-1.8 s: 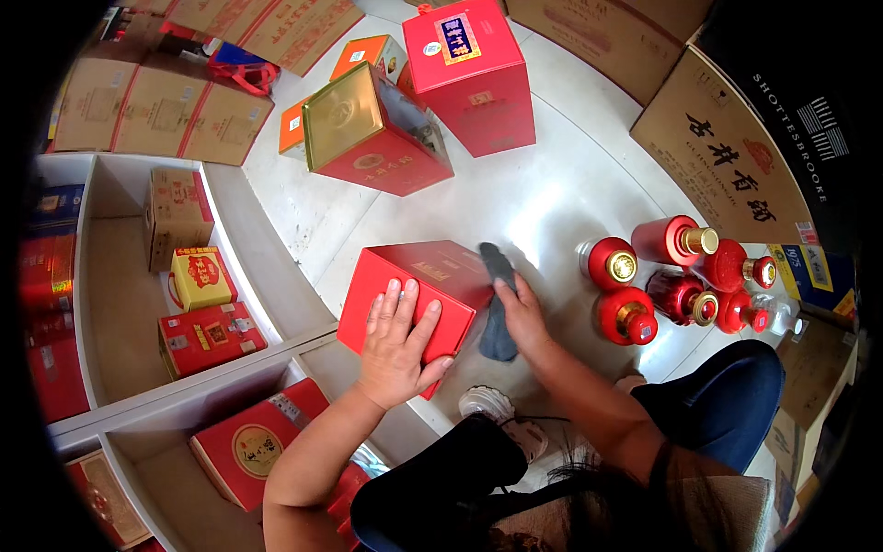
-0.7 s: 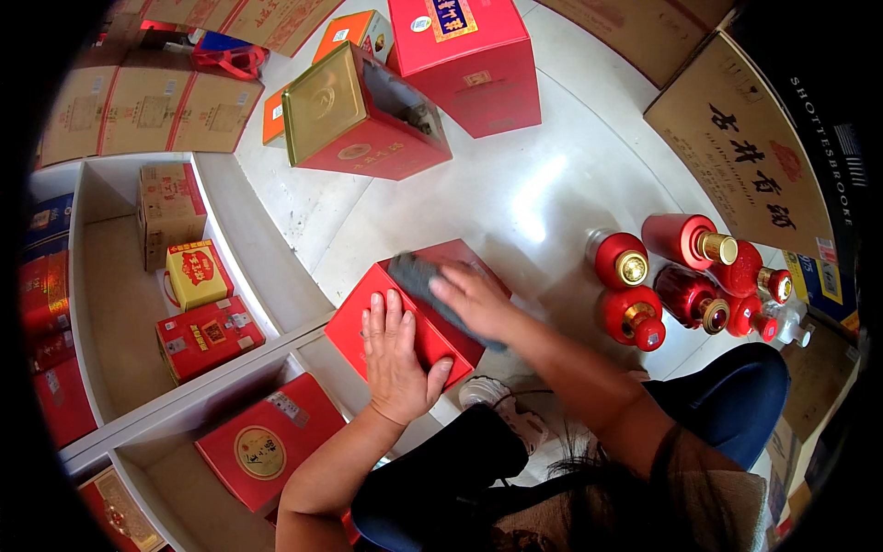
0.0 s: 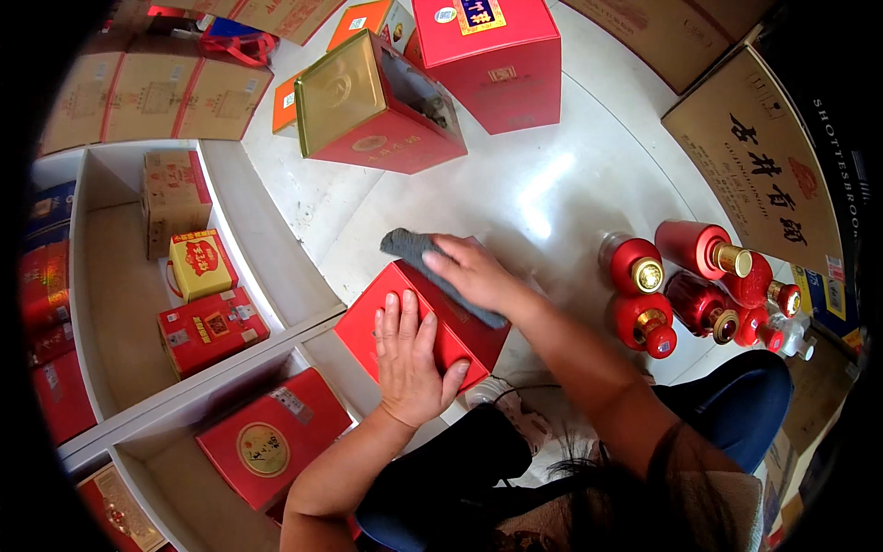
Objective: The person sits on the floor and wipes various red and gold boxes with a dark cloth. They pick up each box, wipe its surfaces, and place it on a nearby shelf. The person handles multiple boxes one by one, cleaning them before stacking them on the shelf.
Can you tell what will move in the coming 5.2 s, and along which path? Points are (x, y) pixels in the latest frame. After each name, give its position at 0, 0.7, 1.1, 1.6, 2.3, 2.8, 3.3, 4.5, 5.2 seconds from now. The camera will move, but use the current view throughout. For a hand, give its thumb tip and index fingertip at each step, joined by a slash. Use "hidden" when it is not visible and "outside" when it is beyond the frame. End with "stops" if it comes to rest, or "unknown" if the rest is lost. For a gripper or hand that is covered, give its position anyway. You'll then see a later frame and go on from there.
red gift box with gold band: (424, 315) (429, 308) (437, 322) (421, 305) (412, 309) (408, 307) (405, 312) (382, 327) (404, 319)
dark gray cloth: (435, 272) (509, 287) (515, 303) (513, 288) (426, 293) (493, 301) (415, 254) (498, 319) (464, 316)
left hand: (464, 360)/(427, 311) (466, 357)/(435, 308) (487, 388)/(480, 343) (442, 378)/(440, 337) (439, 359)/(411, 319) (434, 360)/(411, 317) (437, 359)/(415, 316) (434, 353)/(409, 314) (358, 318)/(365, 314)
right hand: (430, 256)/(423, 244) (497, 263)/(499, 263) (523, 278)/(509, 266) (496, 259)/(495, 265) (423, 295)/(406, 269) (484, 277)/(485, 272) (389, 232)/(393, 243) (472, 299)/(481, 293) (452, 326)/(455, 264)

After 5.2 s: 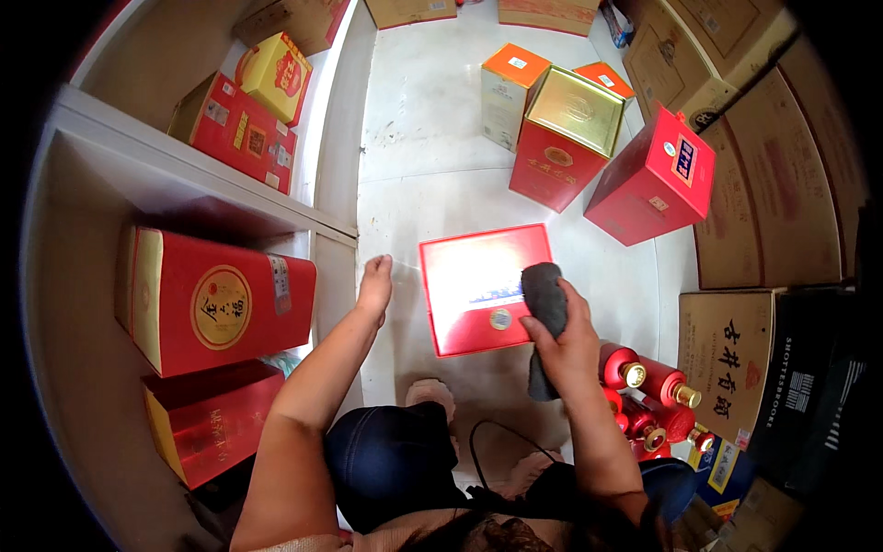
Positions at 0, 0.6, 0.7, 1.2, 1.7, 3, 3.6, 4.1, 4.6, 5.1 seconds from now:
red gift box with gold band: (488, 290) (522, 286) (525, 279) (537, 334) (527, 364) hidden hidden hidden hidden hidden
dark gray cloth: (544, 320) (600, 310) (607, 313) (623, 379) (604, 413) hidden hidden hidden hidden hidden
left hand: (391, 254)/(387, 255) (445, 268)/(470, 288) (442, 266)/(466, 284) (439, 269)/(464, 281) (437, 311)/(467, 316) outside/(458, 550) unknown
right hand: (530, 322)/(565, 282) (585, 307)/(604, 273) (592, 312)/(612, 276) (602, 388)/(639, 344) (568, 442)/(615, 391) unknown

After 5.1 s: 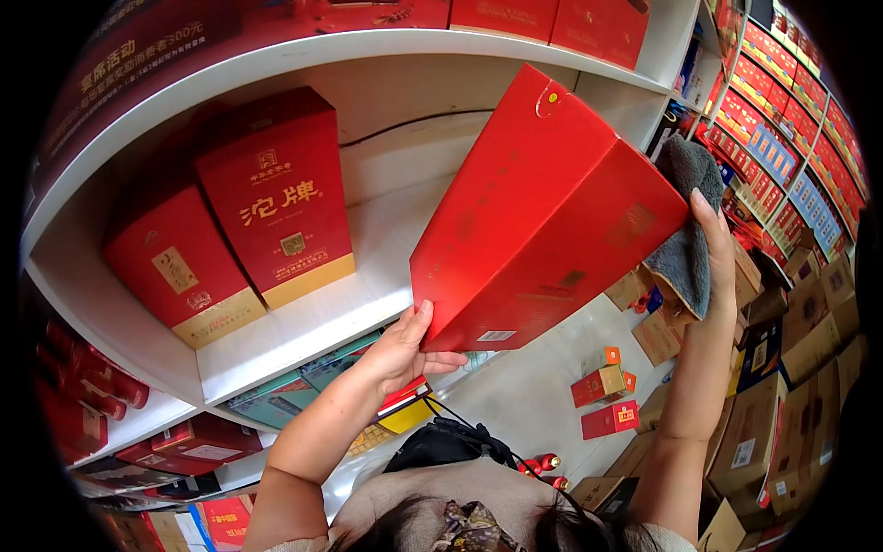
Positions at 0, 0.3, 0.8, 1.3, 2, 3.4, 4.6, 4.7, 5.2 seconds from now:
red gift box with gold band: (545, 221) (536, 200) (548, 232) (528, 217) (527, 225) (497, 164) (465, 179) (466, 181) (429, 162)
dark gray cloth: (686, 224) (678, 205) (681, 180) hidden hidden hidden (552, 165) (575, 204) (509, 198)
left hand: (426, 299)/(445, 306) (429, 293)/(445, 294) (467, 319)/(428, 285) (453, 306)/(406, 273) (397, 271)/(415, 260) (428, 222)/(435, 234) (383, 187)/(377, 189) (376, 189)/(369, 192) (384, 209)/(369, 208)
right hand: (698, 190)/(675, 173) (691, 177)/(671, 151) (672, 203)/(647, 185) (658, 198)/(634, 186) (641, 175)/(617, 168) (543, 140)/(533, 137) (542, 143)/(541, 138) (564, 188)/(568, 170) (494, 175)/(503, 165)

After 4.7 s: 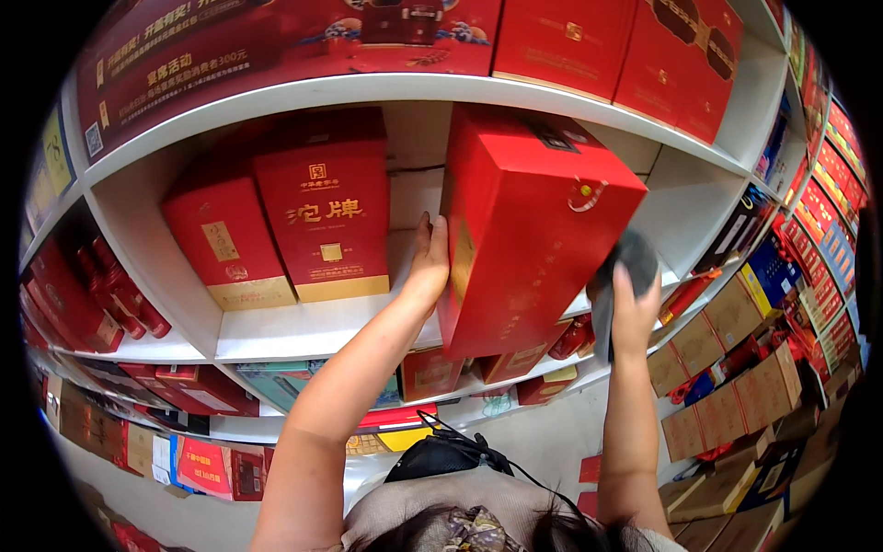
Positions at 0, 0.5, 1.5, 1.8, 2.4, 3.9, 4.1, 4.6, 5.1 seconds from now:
red gift box with gold band: (531, 232) (498, 204) (460, 189) (456, 189) (451, 188) (388, 165) (388, 165) hidden hidden
dark gray cloth: (624, 283) (563, 260) (514, 232) (512, 237) (510, 239) (587, 481) (600, 485) (614, 500) (613, 489)
left hand: (432, 219)/(429, 220) (436, 240)/(426, 235) (425, 290)/(400, 263) (423, 293)/(398, 265) (421, 290)/(397, 265) (543, 418)/(547, 417) (573, 421)/(573, 421) (620, 435)/(617, 437) (613, 444)/(609, 444)
right hand: (615, 263)/(626, 244) (553, 233)/(567, 224) (503, 210)/(504, 200) (502, 212)/(503, 201) (498, 213)/(502, 205) (603, 472)/(598, 473) (615, 476)/(611, 477) (627, 495)/(623, 497) (623, 486)/(618, 488)

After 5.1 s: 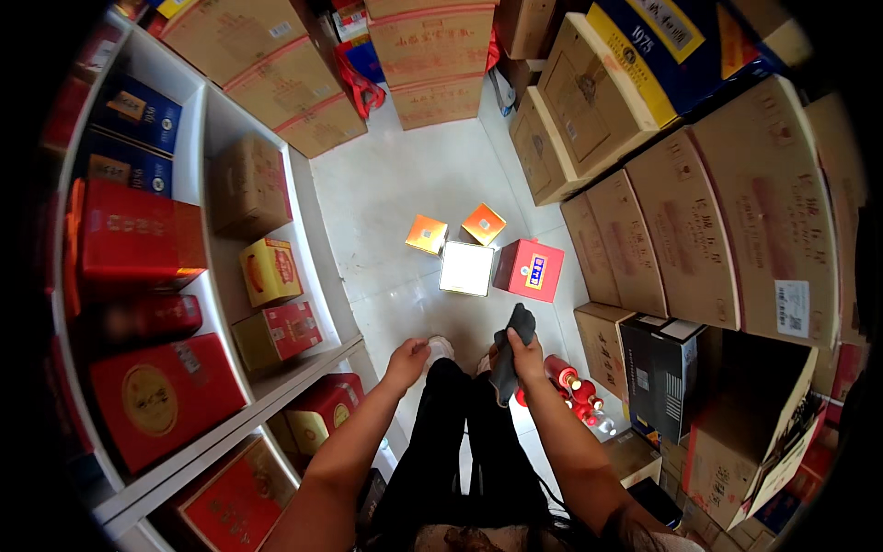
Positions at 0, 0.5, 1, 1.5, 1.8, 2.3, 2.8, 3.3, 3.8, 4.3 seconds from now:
dark gray cloth: (510, 352) (495, 304) (486, 305) (476, 301) (470, 319) (534, 298) (541, 295) (488, 294) (463, 306) (466, 297)
red tin box with gold lid: (466, 268) (467, 269) (458, 284) (460, 302) (460, 299) (441, 290) (441, 287) (449, 301) (455, 299) (457, 299)
left hand: (428, 347)/(426, 342) (438, 283)/(429, 281) (438, 303)/(431, 306) (447, 330)/(442, 328) (446, 330)/(442, 327) (426, 318)/(422, 316) (424, 303)/(406, 292) (423, 292)/(416, 293) (427, 306)/(426, 302) (433, 304)/(429, 292)
right hand: (510, 331)/(510, 331) (487, 294)/(498, 283) (481, 302)/(493, 286) (469, 307)/(470, 287) (467, 328)/(462, 309) (534, 292)/(544, 276) (541, 284)/(552, 273) (485, 303)/(496, 278) (455, 327)/(449, 309) (447, 302)/(447, 285)

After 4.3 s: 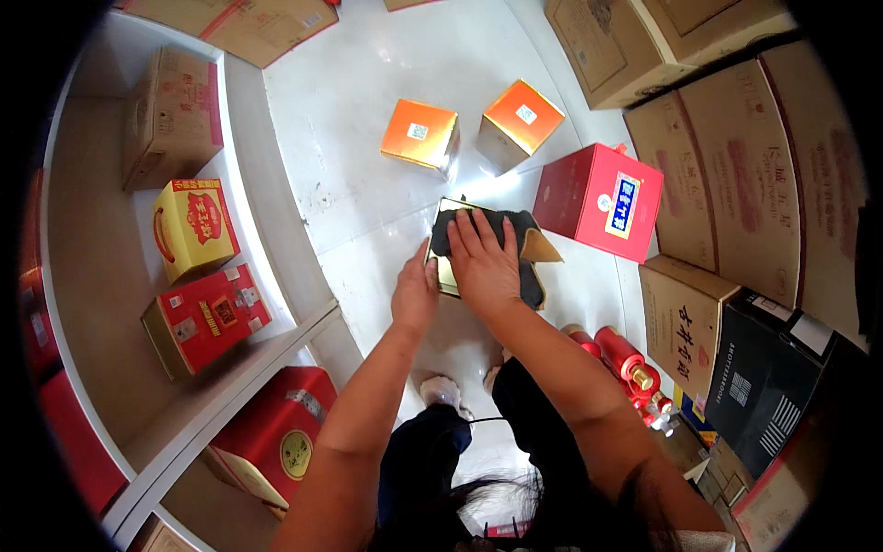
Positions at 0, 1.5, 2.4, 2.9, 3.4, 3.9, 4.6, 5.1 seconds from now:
dark gray cloth: (490, 248) (472, 232) (506, 239) (502, 232) (496, 243) (499, 243) (502, 266) (504, 300)
left hand: (432, 262)/(424, 240) (422, 244)/(422, 221) (431, 248)/(428, 225) (429, 250)/(427, 226) (432, 250)/(432, 228) (432, 251)/(431, 229) (429, 249)/(424, 225) (427, 249)/(421, 224)
right hand: (455, 259)/(454, 227) (454, 251)/(443, 232) (496, 239)/(488, 224) (490, 241)/(484, 222) (485, 244)/(483, 230) (485, 249)/(484, 234) (499, 268)/(498, 260) (515, 300)/(514, 281)

